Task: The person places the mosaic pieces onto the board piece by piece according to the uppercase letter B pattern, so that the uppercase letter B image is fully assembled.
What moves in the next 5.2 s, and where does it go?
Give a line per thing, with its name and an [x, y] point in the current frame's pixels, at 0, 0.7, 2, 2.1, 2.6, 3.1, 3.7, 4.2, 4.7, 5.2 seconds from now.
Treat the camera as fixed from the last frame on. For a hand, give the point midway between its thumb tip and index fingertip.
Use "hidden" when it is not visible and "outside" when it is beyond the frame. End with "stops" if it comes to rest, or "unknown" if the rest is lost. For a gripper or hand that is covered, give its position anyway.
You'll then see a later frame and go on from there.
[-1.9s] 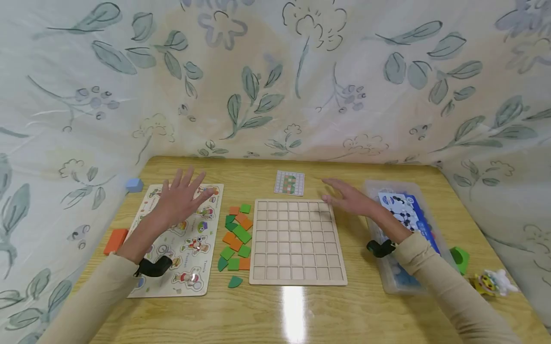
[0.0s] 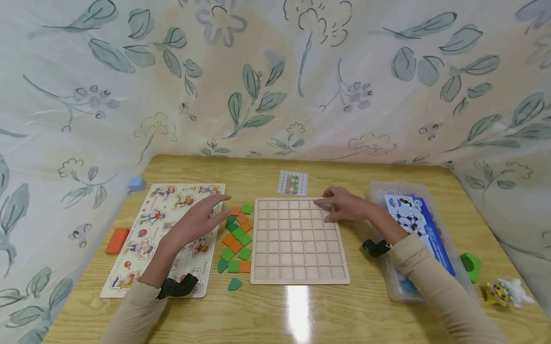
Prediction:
orange square mosaic tile: [235, 210] [235, 210] [236, 209] [236, 209] [237, 209] [236, 209] [241, 207] [257, 212] [279, 211] [285, 212]
left hand: [231, 206] [235, 213] [237, 211] [238, 211] [238, 212] [239, 212] [246, 210] [263, 215] [283, 214] [289, 215]

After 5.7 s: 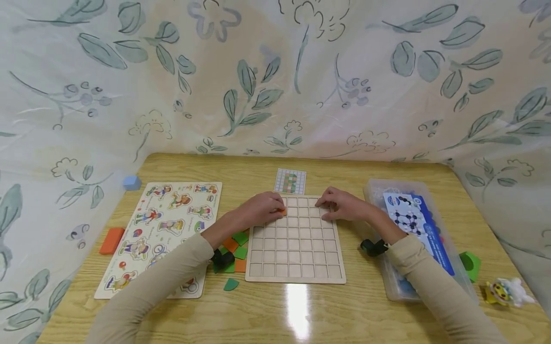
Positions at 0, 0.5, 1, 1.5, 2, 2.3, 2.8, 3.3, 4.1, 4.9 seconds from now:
light green square mosaic tile: [244, 208] [244, 208] [244, 208] [244, 208] [244, 208] [244, 208] [244, 208] [244, 201] [244, 200] [253, 199]
left hand: [285, 216] [271, 218] [248, 228] [238, 223] [242, 222] [245, 217] [244, 211] [246, 209] [246, 208] [261, 203]

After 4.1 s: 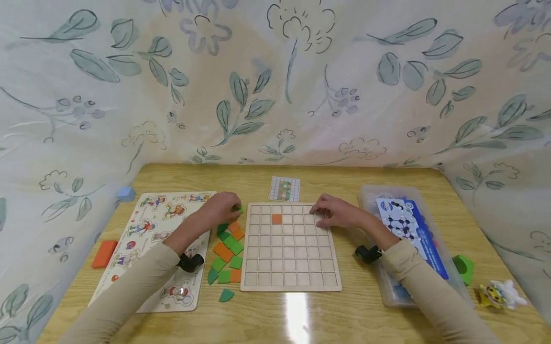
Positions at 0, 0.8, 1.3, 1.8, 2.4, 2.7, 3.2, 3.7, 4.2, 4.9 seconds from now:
light green square mosaic tile: [238, 208] [247, 206] [281, 214] [289, 219] stops
left hand: [240, 216] [255, 211] [287, 219] [295, 223] [293, 224] [285, 226] [243, 227] [230, 231] stops

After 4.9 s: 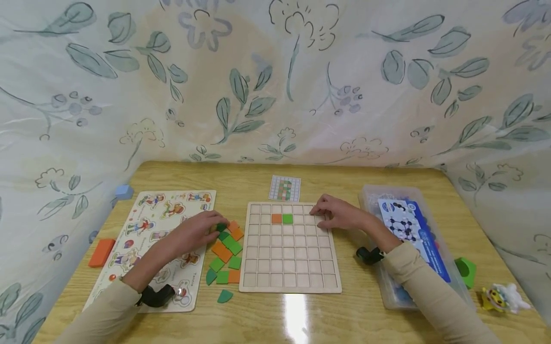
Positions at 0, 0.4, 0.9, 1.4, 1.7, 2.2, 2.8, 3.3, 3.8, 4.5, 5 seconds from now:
dark green quarter-circle mosaic tile: [221, 227] [220, 228] [220, 224] [222, 223] [224, 223] [225, 220] [242, 212] [295, 218] stops
left hand: [226, 230] [222, 231] [225, 229] [228, 226] [227, 227] [228, 224] [248, 216] [297, 222] [301, 225] [257, 240] [217, 252]

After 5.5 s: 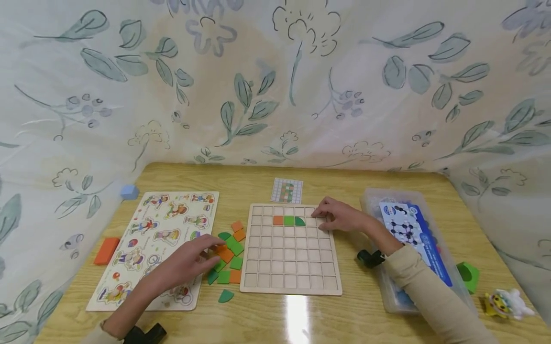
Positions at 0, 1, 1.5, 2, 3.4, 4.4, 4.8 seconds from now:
orange square mosaic tile: [221, 250] [221, 250] [219, 250] [220, 248] [237, 241] [268, 239] [287, 235]
left hand: [224, 253] [225, 245] [221, 244] [224, 246] [243, 244] [276, 243] [293, 239]

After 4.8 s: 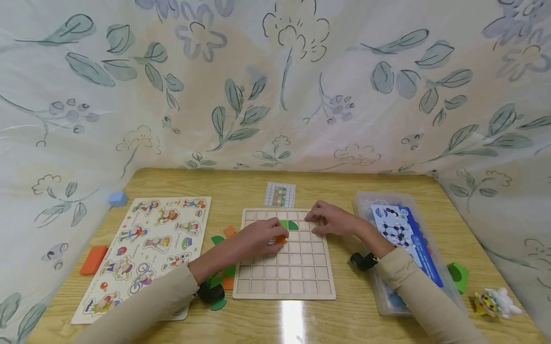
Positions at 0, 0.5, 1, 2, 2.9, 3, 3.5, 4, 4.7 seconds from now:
orange square mosaic tile: [281, 239] [294, 235] stops
light green square mosaic tile: [223, 247] [223, 247] [223, 247] [223, 247] [223, 247] [223, 247] [222, 248] [212, 251] [211, 253]
left hand: [286, 243] [300, 239] [299, 239] [259, 255] [223, 245] [224, 246] [226, 252] [215, 250] [214, 255]

